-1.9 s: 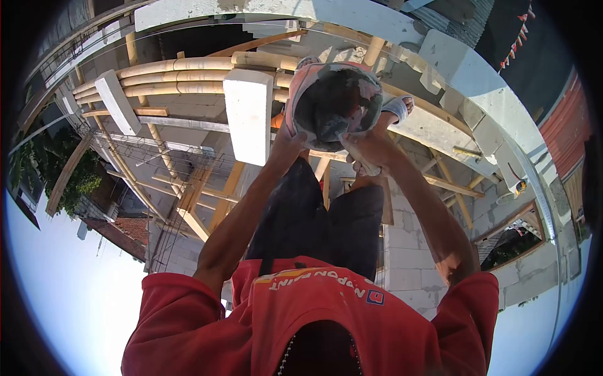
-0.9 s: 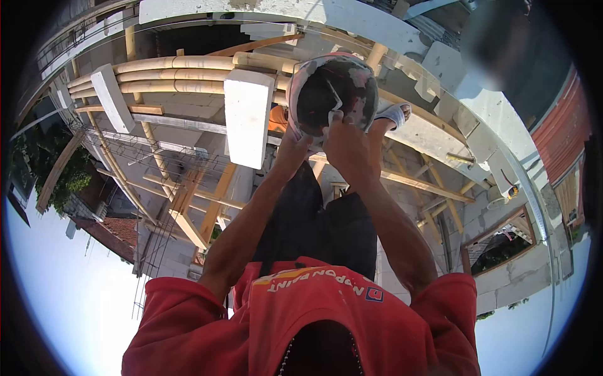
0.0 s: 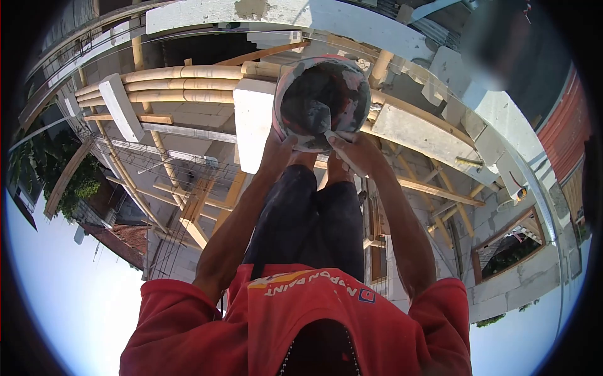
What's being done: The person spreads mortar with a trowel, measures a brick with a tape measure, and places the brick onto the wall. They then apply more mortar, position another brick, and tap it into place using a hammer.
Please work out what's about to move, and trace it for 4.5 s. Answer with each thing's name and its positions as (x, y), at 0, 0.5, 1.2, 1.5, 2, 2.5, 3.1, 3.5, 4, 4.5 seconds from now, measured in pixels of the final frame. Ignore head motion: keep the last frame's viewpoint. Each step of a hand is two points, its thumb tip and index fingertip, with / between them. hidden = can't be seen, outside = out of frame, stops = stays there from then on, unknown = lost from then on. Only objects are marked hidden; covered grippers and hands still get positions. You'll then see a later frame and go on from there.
red mortar bucket: (321, 102) (339, 95) (339, 90) (337, 92) (315, 84) (289, 91) (289, 86) (285, 82) (305, 84) (287, 81)
wooden-handled steel trowel: (326, 131) (347, 130) (356, 130) (352, 134) (385, 113) (376, 79) (352, 61) (341, 113) (303, 116) (331, 91)
left hand: (294, 138)/(288, 119) (320, 131)/(313, 117) (313, 115)/(308, 100) (307, 114)/(303, 97) (292, 112)/(289, 99) (270, 116)/(266, 105) (275, 116)/(270, 106) (274, 113)/(267, 103) (289, 112)/(281, 104) (276, 113)/(273, 104)
right hand: (336, 139)/(336, 141) (348, 154)/(353, 137) (365, 160)/(361, 151) (363, 163)/(357, 155) (373, 135)/(370, 126) (368, 86)/(377, 80) (346, 71)/(356, 65) (343, 131)/(349, 119) (301, 124)/(306, 128) (337, 110)/(330, 110)

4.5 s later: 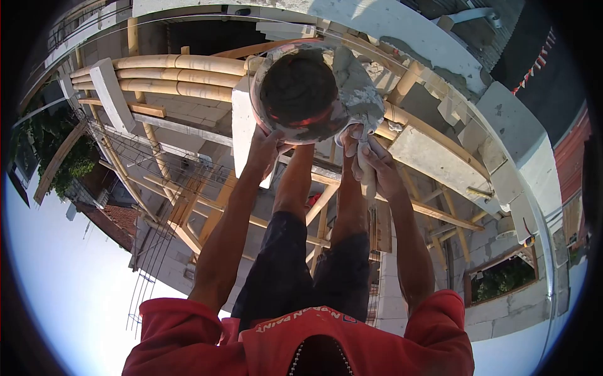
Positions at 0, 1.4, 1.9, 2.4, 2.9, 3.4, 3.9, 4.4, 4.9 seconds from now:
red mortar bucket: (301, 91) (291, 106) (312, 99) (265, 111) (253, 123) (252, 125) (283, 118) (328, 114) (287, 105)
wooden-handled steel trowel: (362, 118) (335, 133) (309, 141) (324, 46) (289, 53) (294, 52) (330, 123) (331, 157) (328, 118)
left hand: (284, 132)/(280, 119) (274, 149)/(267, 141) (291, 144)/(287, 135) (259, 155)/(257, 143) (252, 166)/(246, 152) (250, 168)/(245, 155) (270, 162)/(263, 150) (301, 161)/(297, 150) (279, 154)/(275, 142)
right hand: (366, 146)/(355, 142) (344, 160)/(348, 151) (306, 152)/(311, 165) (311, 85)/(317, 73) (298, 76)/(300, 59) (310, 73)/(306, 56) (326, 155)/(337, 146) (330, 177)/(330, 180) (337, 145)/(323, 135)

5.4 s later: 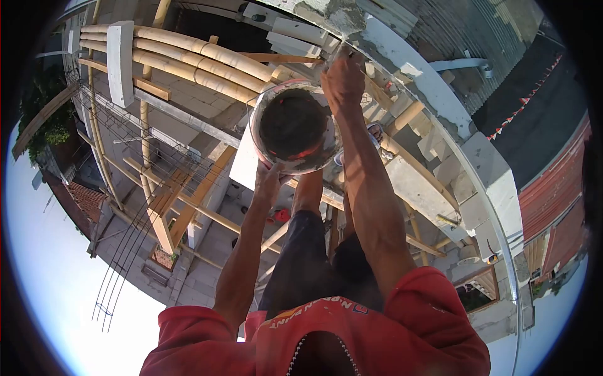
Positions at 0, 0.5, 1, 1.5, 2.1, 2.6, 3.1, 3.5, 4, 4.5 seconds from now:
red mortar bucket: (296, 127) (306, 112) (341, 120) (350, 117) (308, 117) (320, 116) (349, 133) (362, 133) (347, 129) (344, 130)
wooden-handled steel trowel: (346, 36) (414, 80) (361, 146) (364, 162) (393, 64) (448, 109) (362, 156) (368, 174) (444, 129) (465, 137)
left hand: (283, 163)/(280, 152) (289, 148)/(285, 139) (314, 153)/(304, 153) (325, 153)/(321, 144) (291, 153)/(287, 142) (302, 151)/(295, 139) (320, 165)/(310, 160) (335, 165)/(329, 158) (324, 162)/(322, 148) (321, 162)/(317, 147)
right hand: (325, 66)/(345, 53) (393, 101)/(408, 95) (353, 167)/(359, 165) (380, 185)/(366, 189) (374, 94)/(391, 81) (428, 131)/(442, 126) (352, 171)/(358, 171) (375, 187)/(359, 189) (430, 148)/(434, 140) (449, 152)/(461, 147)

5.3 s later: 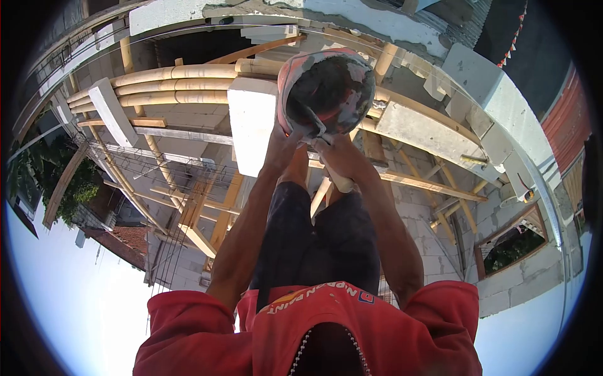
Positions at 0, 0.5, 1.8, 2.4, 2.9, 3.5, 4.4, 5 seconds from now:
red mortar bucket: (326, 95) (329, 90) (303, 103) (284, 98) (284, 91) (246, 108) (247, 121) (232, 166)
wooden-handled steel trowel: (320, 130) (331, 124) (433, 43) (324, 118) (278, 134) (245, 38) (218, 33) (243, 48)
left hand: (301, 132)/(294, 117) (307, 130)/(304, 116) (288, 139)/(283, 125) (275, 137)/(271, 136) (276, 139)/(276, 134) (254, 147)/(254, 135) (251, 162)/(247, 149) (243, 198)/(238, 188)
right hand: (317, 140)/(317, 141) (354, 139)/(336, 145) (414, 55)/(427, 51) (330, 151)/(340, 136) (284, 146)/(285, 148) (244, 64)/(250, 61) (227, 59)/(227, 38) (256, 68)/(257, 52)

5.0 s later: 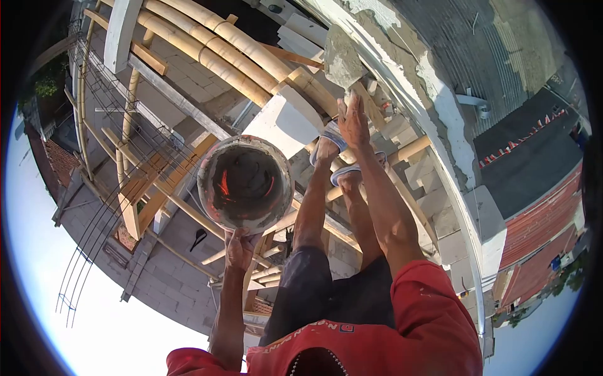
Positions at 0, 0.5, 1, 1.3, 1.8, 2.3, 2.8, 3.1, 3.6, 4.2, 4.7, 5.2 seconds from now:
red mortar bucket: (245, 185) (343, 160) (389, 187) (400, 201) (415, 185) (396, 180) (398, 186) (397, 191) (397, 192) (405, 205) (408, 195) (395, 181)
wooden-handled steel trowel: (344, 75) (390, 209) (412, 207) (382, 225) (410, 227) (463, 228) (433, 265) (495, 278) (496, 294) (407, 232) (402, 238) (443, 222)
left hand: (247, 229)/(238, 211) (311, 203)/(302, 185) (356, 218)/(340, 207) (367, 227)/(359, 201) (386, 207)/(382, 183) (366, 203)/(363, 178) (369, 210)/(363, 184) (367, 216)/(363, 191) (367, 213)/(362, 187) (370, 229)/(364, 208) (378, 217)/(372, 191) (366, 204)/(361, 179)
right hand: (340, 104)/(354, 90) (393, 241)/(401, 227) (402, 234)/(407, 224) (379, 248)/(385, 227) (405, 257)/(406, 241) (452, 248)/(446, 239) (429, 290)/(421, 280) (475, 301)/(485, 291) (492, 316)/(502, 303) (394, 252)/(398, 245) (394, 274)/(399, 255) (436, 243)/(432, 237)

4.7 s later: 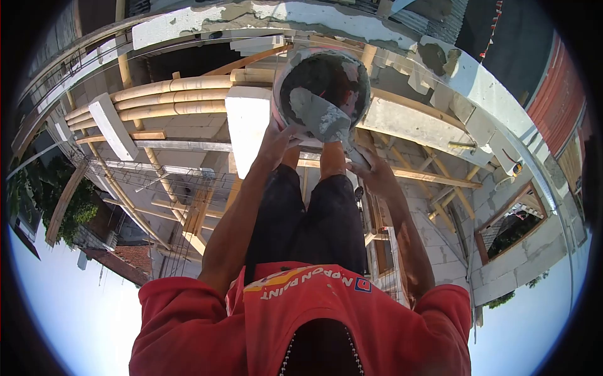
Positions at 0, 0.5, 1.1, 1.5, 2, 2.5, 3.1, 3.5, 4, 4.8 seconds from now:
red mortar bucket: (320, 95) (315, 92) (328, 101) (314, 106) (290, 112) (291, 114) (294, 117) (298, 111) (348, 111) (406, 121)
wooden-handled steel trowel: (336, 130) (407, 96) (433, 140) (476, 103) (456, 33) (461, 18) (470, 38) (498, 85) (466, 177) (406, 135)
left hand: (298, 126)/(291, 112) (290, 124)/(283, 110) (302, 132)/(293, 117) (293, 138)/(284, 124) (279, 147)/(276, 139) (280, 150)/(277, 143) (283, 152)/(280, 144) (284, 148)/(280, 136) (321, 133)/(315, 115) (390, 127)/(379, 108)
right hand: (349, 165)/(355, 147) (411, 119)/(411, 117) (436, 160)/(430, 160) (500, 135)/(496, 126) (490, 43)/(473, 31) (500, 28)/(481, 16) (508, 36)/(487, 26) (533, 109)/(517, 88) (463, 205)/(470, 190) (402, 151)/(402, 151)

